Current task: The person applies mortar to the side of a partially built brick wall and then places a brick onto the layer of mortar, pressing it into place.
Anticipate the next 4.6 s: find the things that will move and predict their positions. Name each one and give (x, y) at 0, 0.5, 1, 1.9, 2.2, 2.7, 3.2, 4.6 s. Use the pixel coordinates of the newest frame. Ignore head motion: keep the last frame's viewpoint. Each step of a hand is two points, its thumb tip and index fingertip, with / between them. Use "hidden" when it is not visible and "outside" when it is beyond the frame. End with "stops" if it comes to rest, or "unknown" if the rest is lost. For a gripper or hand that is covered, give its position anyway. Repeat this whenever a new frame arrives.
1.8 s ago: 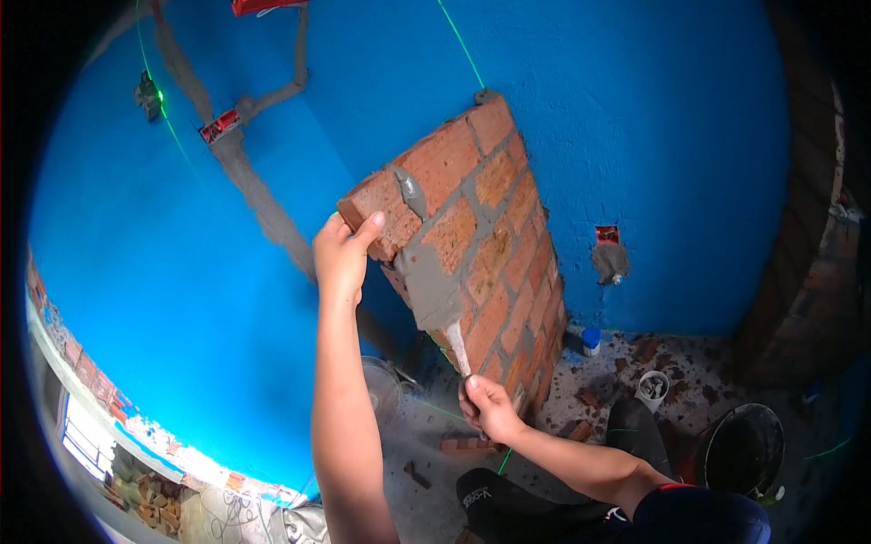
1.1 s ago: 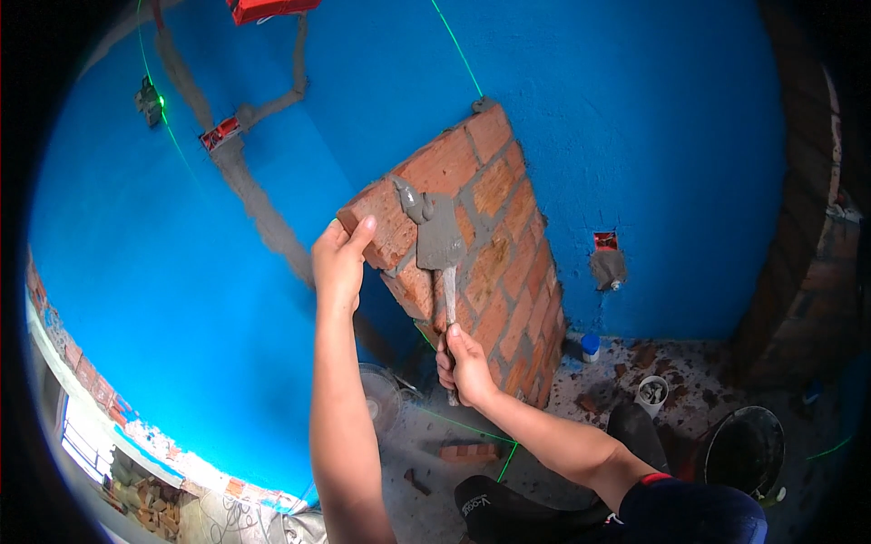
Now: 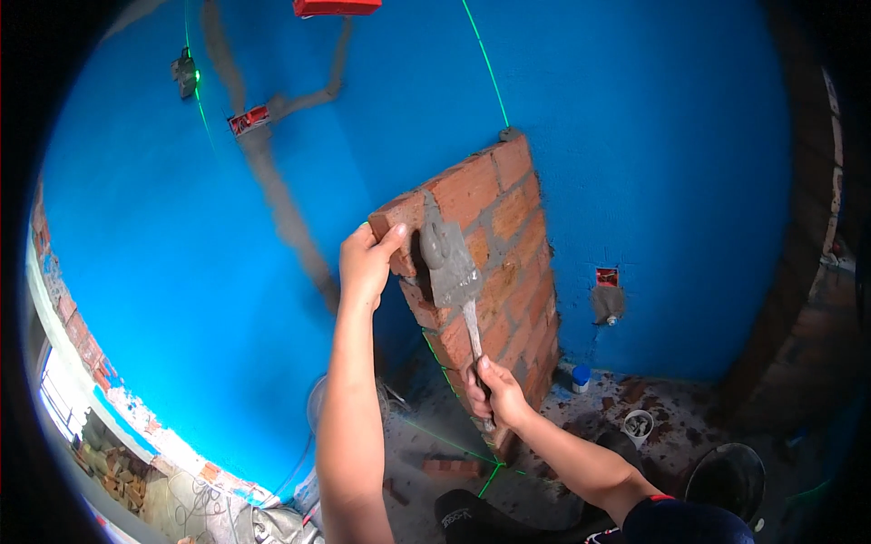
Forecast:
narrow all-metal brick trowel: (460, 288) (684, 401) (728, 504) (621, 337) (684, 372) (621, 153) (521, 147) (463, 215)
left hand: (402, 226)/(399, 222) (369, 342)/(364, 330) (465, 441)/(460, 434) (517, 490)/(513, 491) (520, 502)/(519, 504) (442, 409)/(437, 411) (422, 287)/(426, 310) (427, 238)/(421, 270)
right hand: (487, 357)/(477, 381) (695, 469)/(675, 493) outside (642, 394)/(648, 400) (726, 413)/(737, 409) (688, 181)/(708, 175) (552, 128)/(585, 122) (448, 166)/(457, 149)

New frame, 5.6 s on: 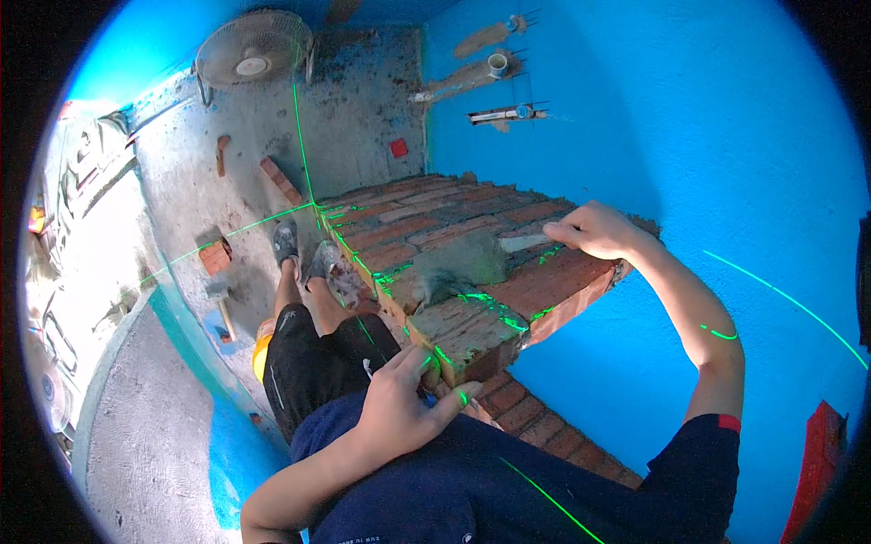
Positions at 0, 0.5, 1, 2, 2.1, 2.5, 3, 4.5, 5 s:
narrow all-metal brick trowel: (483, 254) (446, 274) (541, 250) (499, 423) (495, 425) (456, 476) (442, 453) (365, 293) (369, 296)
left hand: (469, 392)/(440, 373) (473, 397)/(445, 372) (419, 402)/(382, 393) (263, 302)/(255, 300) (249, 304)/(243, 301) (262, 288)/(259, 285) (221, 292)/(218, 289) (180, 312)/(180, 314) (175, 317)/(173, 320)
right hand: (550, 231)/(581, 244) (507, 238)/(548, 250) (629, 265)/(641, 297) (483, 458)/(465, 463) (476, 459)/(459, 464) (425, 495)/(409, 493) (410, 462)/(397, 455) (363, 352)/(379, 342) (364, 358)/(377, 349)

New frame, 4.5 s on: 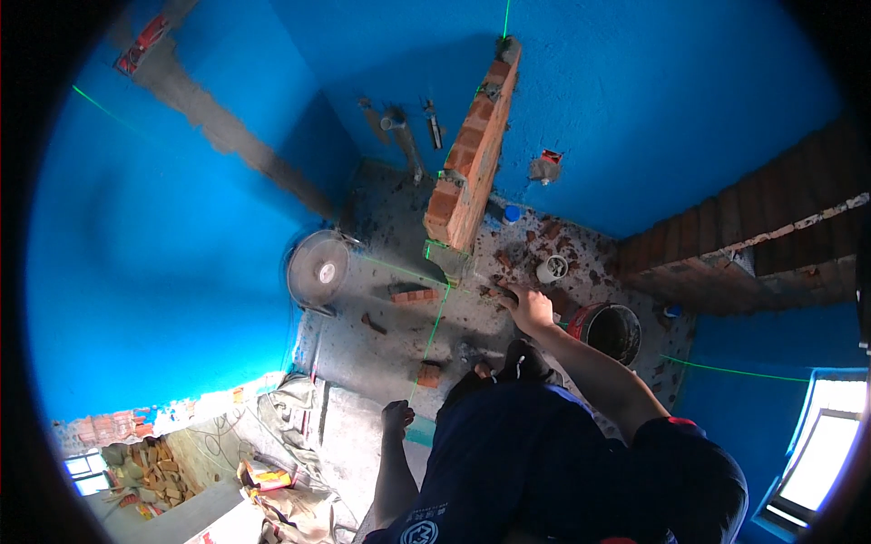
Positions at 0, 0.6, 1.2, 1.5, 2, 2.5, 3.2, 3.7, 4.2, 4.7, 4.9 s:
narrow all-metal brick trowel: (463, 271) (460, 268) (542, 308) (498, 339) (382, 388) (432, 360) (473, 332) (478, 324) (418, 389) (417, 409) (414, 408)
wide trowel with yellow-green handle: (619, 362) (619, 362) (619, 362) (619, 362) (619, 362) (609, 385) (599, 349) (613, 335) (641, 269) (546, 83) (523, 71)
left hand: (404, 403)/(406, 405) (404, 408)/(405, 412) (438, 372)/(441, 382) (491, 324)/(505, 343) (379, 407)/(375, 418) (433, 382)/(428, 399) (477, 353)/(473, 364) (482, 338)/(472, 356) (422, 416)/(421, 422) (422, 385)/(420, 391) (416, 378)/(415, 384)
right hand: (502, 301)/(511, 288) (501, 301)/(509, 291) (539, 340)/(543, 351) (498, 331)/(489, 345) (602, 370)/(607, 371) (612, 396)/(614, 395) (604, 365)/(605, 371) (610, 364)/(612, 375) (649, 324)/(650, 321) (544, 150)/(542, 143) (519, 129)/(517, 124)

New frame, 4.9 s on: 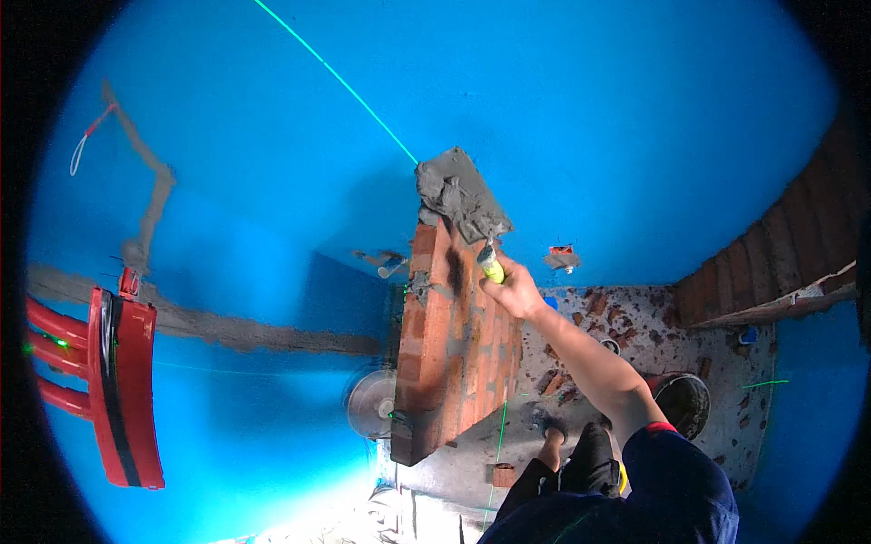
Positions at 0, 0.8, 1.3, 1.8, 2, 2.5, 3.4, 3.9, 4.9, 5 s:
narrow all-metal brick trowel: (470, 527) (463, 524) (458, 522) (459, 522) (459, 517) (457, 515) (453, 511) (463, 514) hidden hidden
wide trowel with yellow-green handle: (464, 204) (490, 262) (460, 239) (479, 292) (504, 306) (443, 322) (410, 358) (570, 374) (650, 423) (652, 421)
left hand: (469, 503)/(471, 506) (469, 497)/(471, 502) (469, 499)/(472, 504) (472, 505)/(475, 511) (472, 509)/(476, 515) (469, 523)/(473, 529) (463, 525)/(468, 532) (470, 531)/(475, 540) (457, 511)/(450, 521) (458, 510)/(452, 520)
right hand: (484, 285)/(482, 273) (537, 290)/(537, 275) (487, 293)/(490, 280) (521, 310)/(521, 300) (544, 322)/(542, 309) (493, 337)/(485, 320) (478, 382)/(489, 386) (610, 409)/(608, 424) (650, 435)/(650, 438) (654, 433)/(652, 436)

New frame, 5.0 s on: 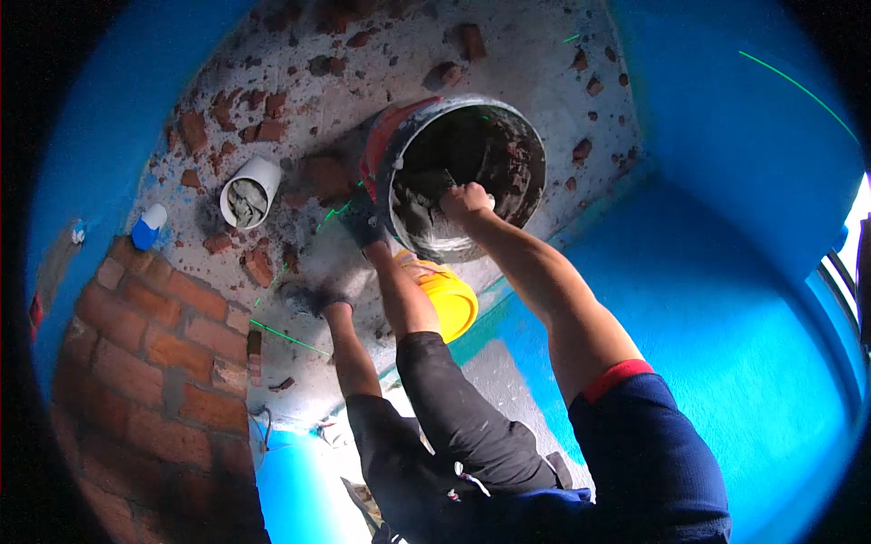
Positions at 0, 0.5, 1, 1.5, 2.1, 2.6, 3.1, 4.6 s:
narrow all-metal brick trowel: hidden (339, 491) (384, 483) (357, 483) (379, 471) (350, 468) (338, 487) (380, 430)
wide trowel with yellow-green handle: (433, 193) (454, 205) (317, 489) hidden outside outside outside hidden
left hand: (365, 504)/(373, 505) (365, 515)/(372, 512) (398, 483)/(409, 485) (378, 481)/(383, 480) (392, 470)/(402, 470) (364, 468)/(373, 465) (350, 488)/(359, 480) (390, 426)/(404, 430)
right hand: (451, 201)/(454, 204) (515, 195)/(506, 185) (467, 494)/(430, 490) outside outside outside outside unknown

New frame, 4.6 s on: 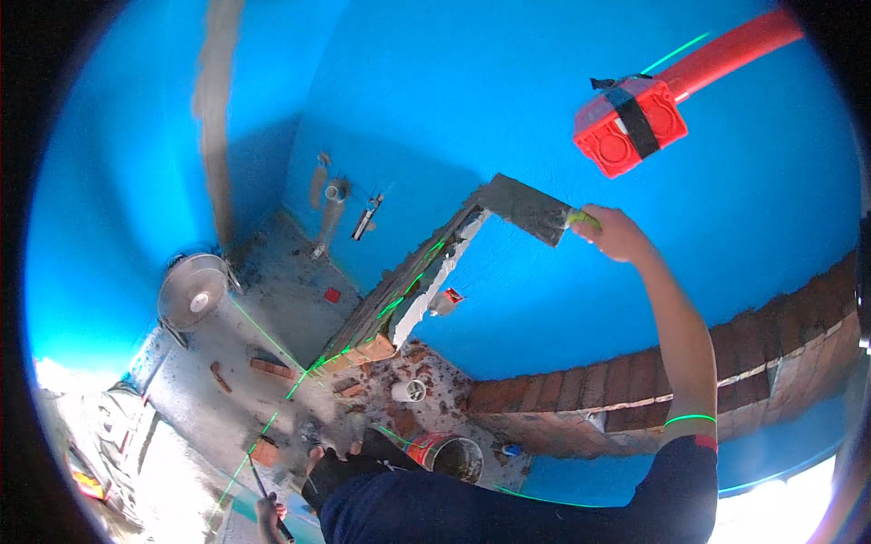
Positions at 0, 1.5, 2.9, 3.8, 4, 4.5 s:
narrow all-metal brick trowel: (260, 483) (302, 516) (308, 524) (292, 511) (303, 527) (311, 518)
wide trowel with yellow-green handle: (528, 211) (464, 226) (423, 193) (454, 213) (449, 203) (470, 232)
left hand: (271, 492)/(274, 505) (312, 512)/(320, 513) (319, 521)/(330, 525) (303, 513)/(314, 520) (312, 532)/(324, 539) (314, 522)/(326, 531)
right hand: (575, 228)/(586, 221) (512, 209)/(521, 215) (457, 171)/(464, 183) (499, 216)/(494, 204) (490, 203)/(486, 190) (513, 208)/(511, 210)

